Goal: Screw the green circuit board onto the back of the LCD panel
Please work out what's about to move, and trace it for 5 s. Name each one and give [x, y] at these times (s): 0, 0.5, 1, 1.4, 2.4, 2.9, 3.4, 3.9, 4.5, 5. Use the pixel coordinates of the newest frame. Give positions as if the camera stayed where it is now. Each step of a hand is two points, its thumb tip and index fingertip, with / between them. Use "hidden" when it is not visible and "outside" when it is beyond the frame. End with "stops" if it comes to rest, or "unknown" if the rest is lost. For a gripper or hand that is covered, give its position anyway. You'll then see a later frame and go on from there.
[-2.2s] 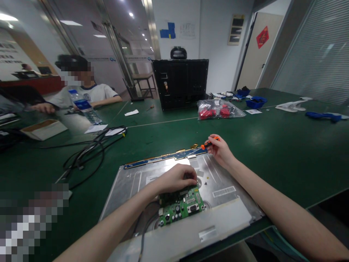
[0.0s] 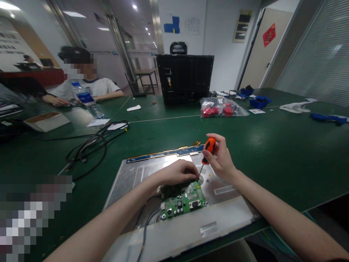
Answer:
orange and black screwdriver: [207, 155] [207, 155] [204, 154] stops
right hand: [202, 151]/[206, 137] [202, 152]/[205, 137] [200, 159]/[201, 135] [199, 159]/[202, 135] [199, 158]/[201, 136] [199, 159]/[201, 137] [199, 159]/[201, 137] [199, 158]/[200, 134] [199, 162]/[199, 137] [200, 161]/[200, 137]

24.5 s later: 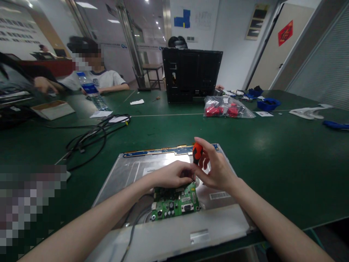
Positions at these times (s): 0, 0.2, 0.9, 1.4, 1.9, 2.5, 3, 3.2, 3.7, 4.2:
orange and black screwdriver: [197, 156] [196, 157] [198, 155] [199, 154] [197, 155] [196, 157] [195, 163] [195, 157] [199, 156] [199, 153]
right hand: [195, 165]/[194, 140] [197, 165]/[193, 141] [197, 163]/[195, 139] [197, 162]/[197, 139] [196, 164]/[194, 140] [197, 166]/[193, 141] [193, 169]/[190, 146] [195, 167]/[191, 143] [196, 163]/[195, 141] [198, 161]/[197, 136]

